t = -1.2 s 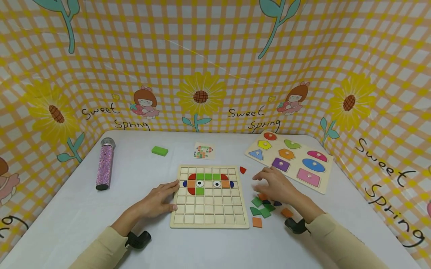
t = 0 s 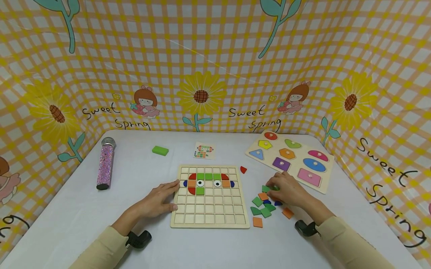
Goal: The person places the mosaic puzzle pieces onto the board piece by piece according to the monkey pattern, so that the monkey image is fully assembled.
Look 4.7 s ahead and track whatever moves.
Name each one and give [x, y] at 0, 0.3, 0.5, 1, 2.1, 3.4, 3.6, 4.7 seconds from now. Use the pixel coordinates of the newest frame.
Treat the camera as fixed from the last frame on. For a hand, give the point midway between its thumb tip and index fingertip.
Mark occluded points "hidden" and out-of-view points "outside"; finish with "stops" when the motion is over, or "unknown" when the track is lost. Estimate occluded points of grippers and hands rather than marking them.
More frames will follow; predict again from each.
dark green square tile: [266, 189] [263, 185] [255, 184] [229, 188] [218, 190] stops
right hand: [277, 190] [274, 186] [267, 185] [241, 187] [230, 190] [232, 189] [239, 186] [258, 175]

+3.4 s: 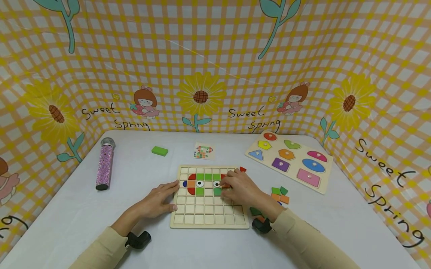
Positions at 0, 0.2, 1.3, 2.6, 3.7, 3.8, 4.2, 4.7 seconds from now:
red quarter-circle tile: [242, 170] [242, 170] [242, 170] [241, 166] [240, 181] [238, 184] [229, 191] [226, 191]
right hand: [232, 190] [238, 187] [258, 175] [252, 167] [249, 181] [247, 184] [239, 191] [236, 190]

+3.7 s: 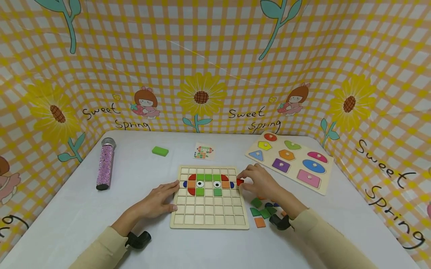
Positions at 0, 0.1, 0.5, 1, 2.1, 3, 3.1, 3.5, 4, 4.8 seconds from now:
red quarter-circle tile: [240, 182] [238, 185] [229, 191] stops
green quarter-circle tile: [284, 191] [284, 191] [284, 191] [284, 191] [284, 191] [284, 191] [284, 191] [284, 191] [285, 192] [270, 187]
right hand: [249, 181] [247, 185] [239, 191] [236, 190] [236, 190] [280, 185] [285, 187] [293, 190] [294, 191] [282, 187]

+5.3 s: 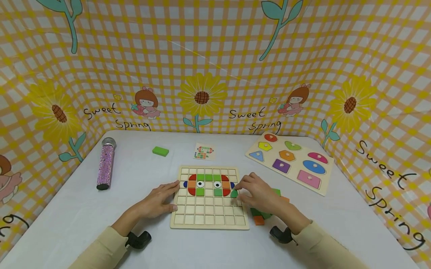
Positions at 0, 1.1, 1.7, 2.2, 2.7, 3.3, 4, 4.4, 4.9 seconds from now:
green quarter-circle tile: [234, 194] [192, 200] stops
right hand: [247, 193] [206, 199] [205, 199] [204, 200] [210, 196] [247, 194] [267, 200] stops

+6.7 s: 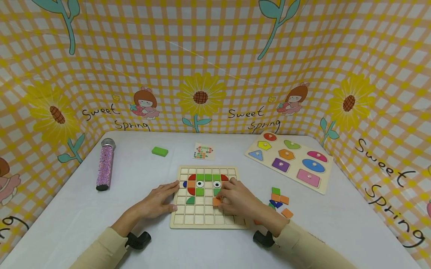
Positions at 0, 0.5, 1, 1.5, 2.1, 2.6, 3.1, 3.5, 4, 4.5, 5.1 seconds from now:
orange square tile: [217, 202] [201, 199] stops
orange square tile: [284, 200] [284, 200] [284, 200] [284, 200] [284, 200] [284, 200] [284, 199] [285, 199] [263, 194] [226, 201] [209, 199]
right hand: [229, 201] [213, 198] [212, 199] [212, 199] [239, 193] [281, 193] [296, 200] [298, 199] [276, 195] [240, 201] [224, 199]

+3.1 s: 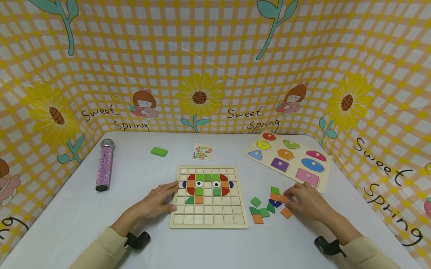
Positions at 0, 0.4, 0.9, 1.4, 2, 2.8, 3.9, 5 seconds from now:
orange square tile: [284, 199] [284, 198] [262, 193] [225, 201] [208, 199] stops
right hand: [295, 199] [297, 198] [275, 194] [239, 200] [223, 199] [223, 199] [284, 189] [287, 189]

